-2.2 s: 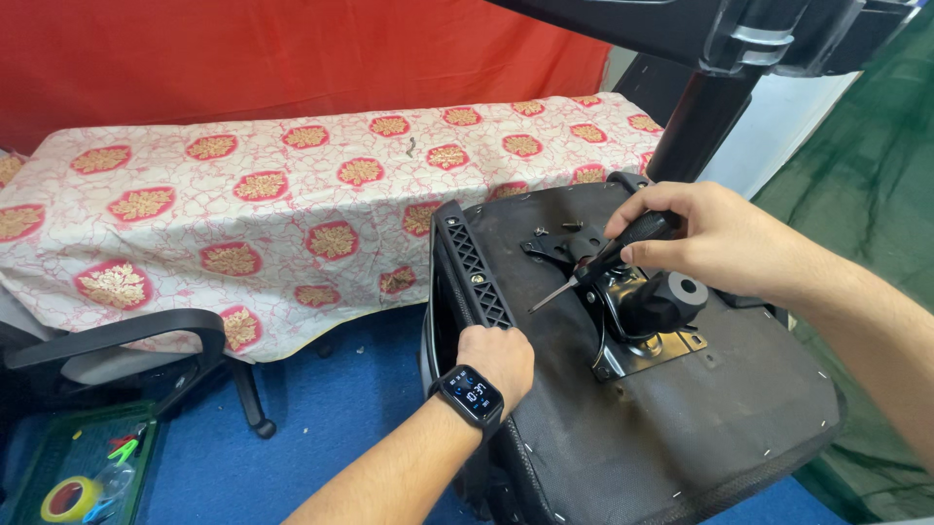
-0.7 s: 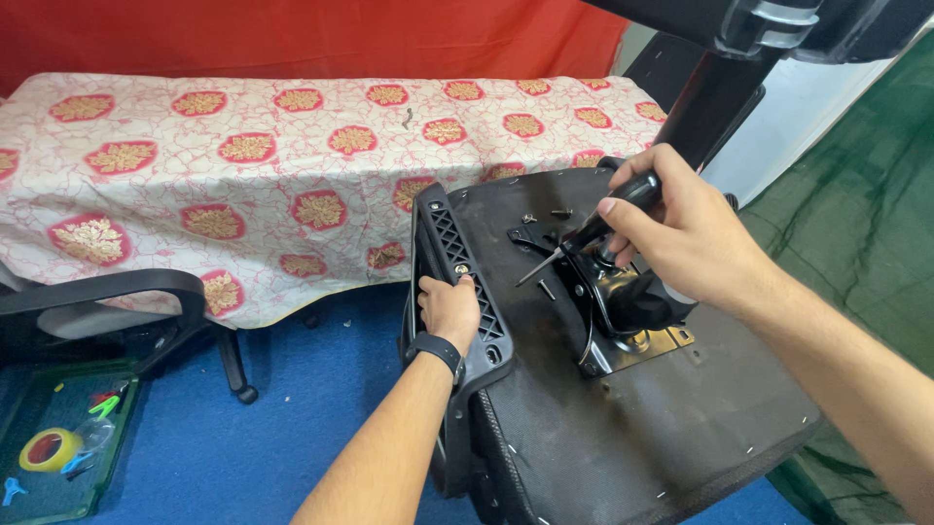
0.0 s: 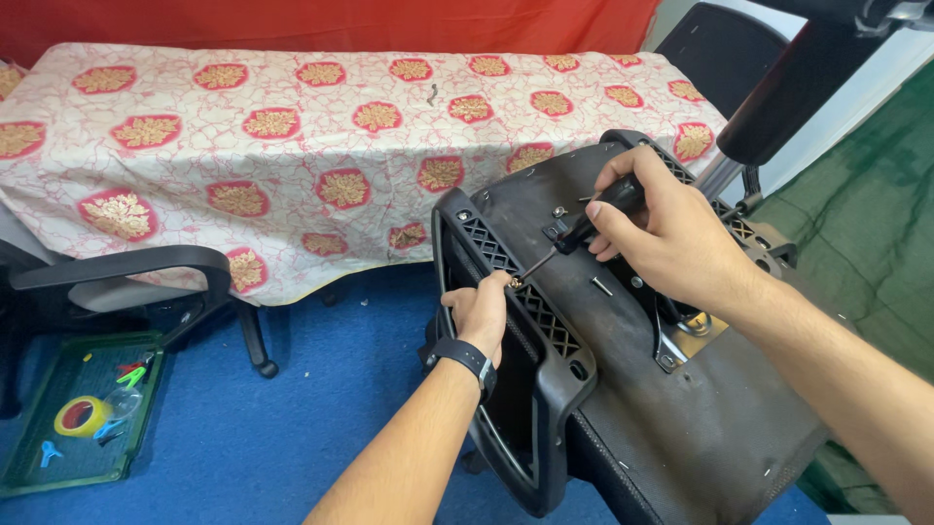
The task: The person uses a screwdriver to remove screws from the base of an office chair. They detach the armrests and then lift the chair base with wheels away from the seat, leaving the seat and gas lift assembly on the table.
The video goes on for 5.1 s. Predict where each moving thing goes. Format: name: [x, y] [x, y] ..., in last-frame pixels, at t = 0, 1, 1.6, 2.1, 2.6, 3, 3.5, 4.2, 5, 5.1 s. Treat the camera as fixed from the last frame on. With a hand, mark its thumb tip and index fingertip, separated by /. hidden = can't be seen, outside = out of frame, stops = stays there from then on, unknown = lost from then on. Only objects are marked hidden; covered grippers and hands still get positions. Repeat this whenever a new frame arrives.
black-handled screwdriver: [578, 232] [537, 247] [563, 251] [551, 252] [565, 249] [548, 254] [510, 347] [608, 229] [584, 222] [585, 222]
left hand: [507, 274]/[459, 301] [511, 277]/[456, 296] [516, 282]/[464, 299] [516, 284]/[462, 301] [516, 284]/[454, 301] [513, 283]/[455, 301] [503, 286]/[461, 269] [512, 280]/[463, 276] [519, 281]/[490, 274] [516, 281]/[492, 276]
right hand: [594, 211]/[606, 195] [537, 254]/[524, 190] [578, 240]/[593, 222] [547, 262]/[538, 238] [551, 227]/[595, 166] [551, 276]/[568, 204] [495, 356]/[447, 284] [610, 193]/[598, 200] [583, 216]/[618, 162] [582, 215]/[616, 162]

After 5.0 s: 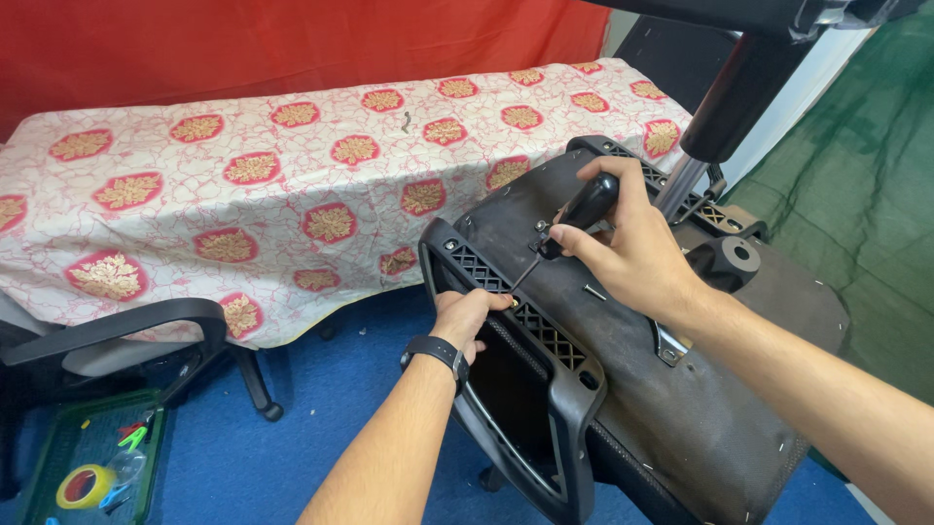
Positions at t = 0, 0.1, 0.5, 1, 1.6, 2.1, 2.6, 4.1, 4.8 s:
black-handled screwdriver: [562, 236] [563, 237] [559, 243] [559, 244] [555, 246] [543, 249] [541, 263] stops
left hand: [509, 298]/[481, 294] [506, 298]/[483, 295] [504, 297]/[462, 298] [504, 298]/[459, 298] [503, 298]/[460, 298] [502, 298]/[460, 299] [503, 298]/[461, 302] [506, 313]/[515, 303] [512, 316]/[512, 302]
right hand: [560, 231]/[586, 176] [559, 230]/[584, 177] [554, 239]/[579, 186] [555, 241]/[578, 190] [550, 246]/[574, 191] [555, 235]/[539, 213] [558, 272]/[537, 258] [554, 268]/[546, 241] [552, 248]/[576, 226]

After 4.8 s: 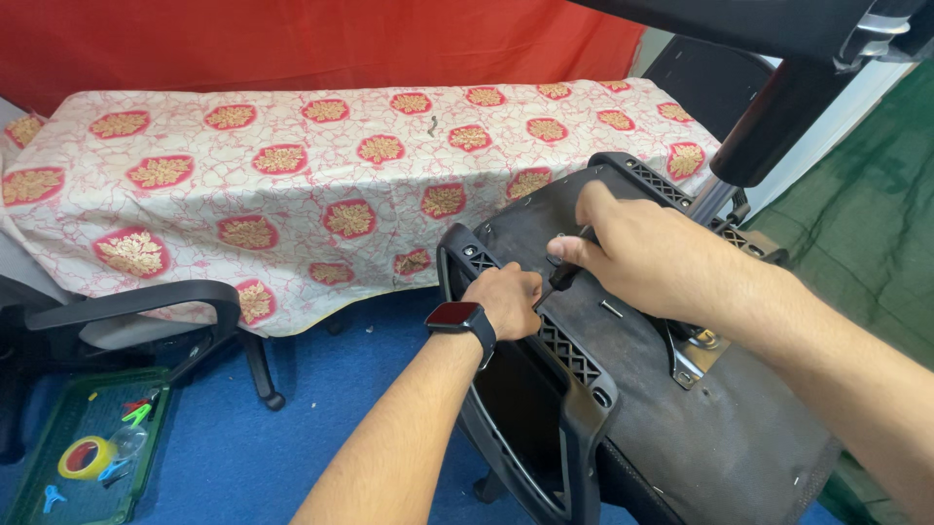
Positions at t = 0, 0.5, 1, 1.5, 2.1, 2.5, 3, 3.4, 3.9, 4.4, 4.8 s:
black-handled screwdriver: [563, 273] [560, 270] [564, 264] [563, 262] [568, 260] [563, 270] [564, 269] [563, 269] [604, 249] [662, 254] [664, 255]
left hand: [528, 320]/[529, 306] [522, 316]/[531, 304] [523, 317]/[535, 297] [526, 317]/[529, 306] [530, 320]/[527, 310] [534, 324]/[525, 308] [528, 323]/[522, 312] [522, 318]/[526, 312] [521, 308]/[528, 306] [518, 302]/[514, 295] [541, 296]/[534, 295]
right hand: [578, 254]/[603, 235] [574, 258]/[573, 236] [577, 270]/[558, 249] [570, 266]/[544, 219] [591, 264]/[562, 224] [579, 285]/[559, 259] [571, 278]/[554, 256] [579, 272]/[555, 242] [627, 247]/[616, 218] [692, 257]/[679, 233] [695, 254]/[690, 233]

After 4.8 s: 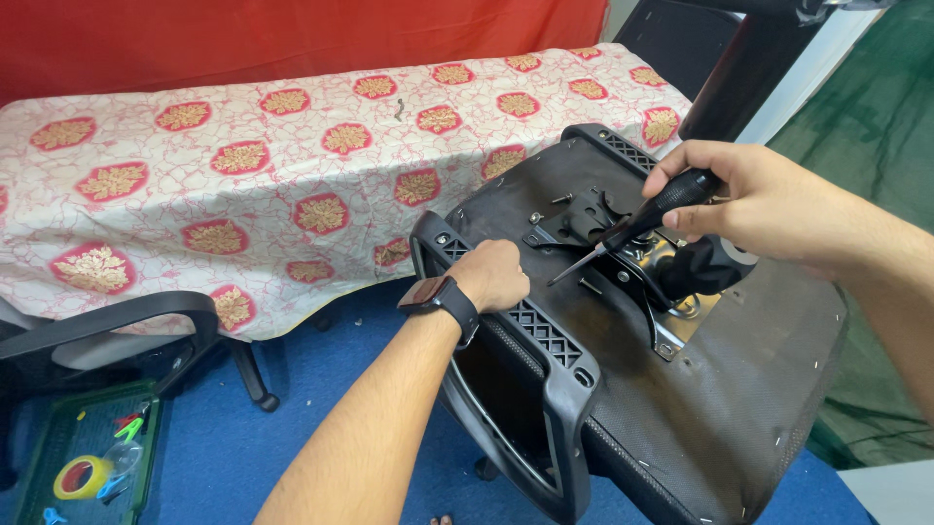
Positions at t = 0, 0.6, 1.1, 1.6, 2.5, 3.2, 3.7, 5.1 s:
black-handled screwdriver: [632, 227] [655, 228] [630, 217] [582, 229] [530, 254] [497, 259] [474, 267] [469, 264]
black office chair with armrests: [642, 302] [642, 302] [633, 296] [619, 298] [616, 307] [615, 318] [615, 321] [615, 312]
metal screw: [444, 239] [444, 239] [444, 239] [444, 239] [444, 239] [444, 239] [447, 315] [442, 315]
left hand: [516, 278]/[509, 277] [466, 250]/[456, 235] [455, 249]/[443, 263] [454, 270]/[445, 282] [485, 315]/[434, 324] [449, 283]/[436, 302] [453, 288]/[441, 303] [450, 285]/[455, 325]
right hand: [663, 224]/[657, 203] [679, 222]/[670, 206] [659, 216]/[651, 191] [604, 222]/[602, 195] [544, 224]/[558, 212] [497, 241]/[512, 218] [465, 240]/[497, 221] [495, 263]/[469, 252]

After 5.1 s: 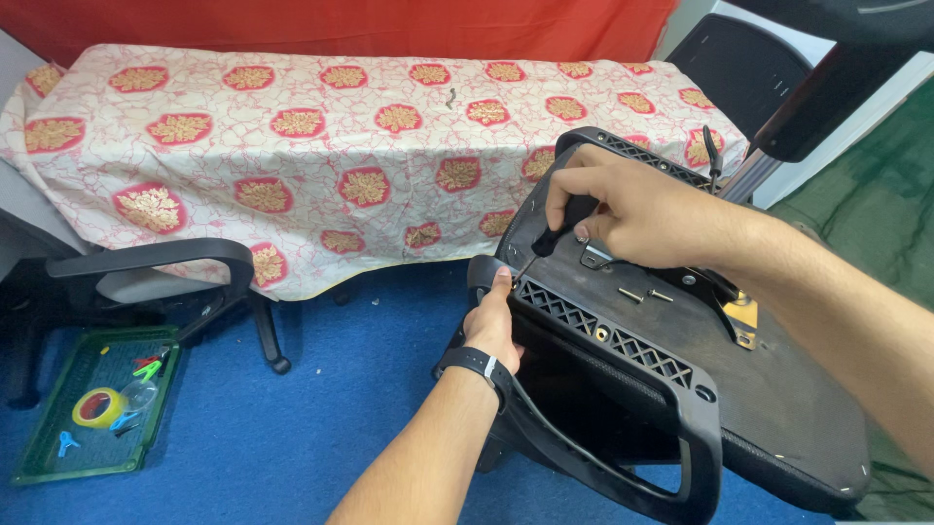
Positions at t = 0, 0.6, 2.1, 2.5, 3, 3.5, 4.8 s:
black-handled screwdriver: [550, 238] [548, 235] [547, 218] [545, 218] [537, 215] [524, 204] [530, 203]
metal screw: [514, 284] [514, 277] [513, 271] [512, 270] [509, 268] [503, 258] [503, 251]
left hand: [503, 267]/[496, 309] [501, 264]/[494, 303] [501, 259]/[491, 296] [500, 257]/[495, 291] [499, 255]/[492, 295] [497, 248]/[494, 289] [498, 243]/[491, 282]
right hand: [575, 240]/[553, 226] [580, 239]/[548, 224] [559, 223]/[526, 165] [582, 223]/[542, 206] [570, 216]/[530, 193] [529, 214]/[515, 195] [532, 188]/[560, 111]

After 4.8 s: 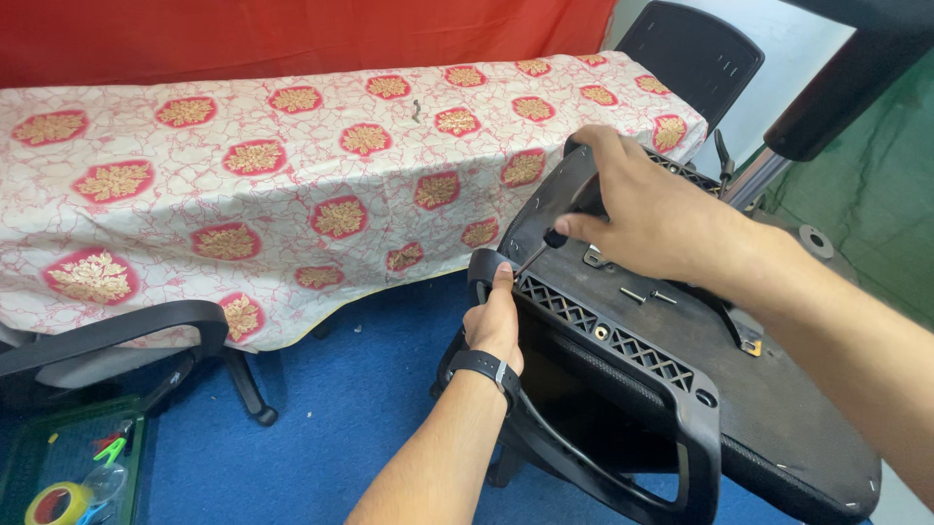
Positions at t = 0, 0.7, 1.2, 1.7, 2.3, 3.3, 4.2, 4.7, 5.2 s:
right hand: [558, 219]/[577, 136] [584, 244]/[545, 211] [574, 212]/[611, 189] [574, 214]/[573, 201] [563, 224]/[566, 162] [585, 206]/[599, 199] [583, 202]/[609, 200] [581, 210]/[597, 208] [572, 209]/[592, 203]

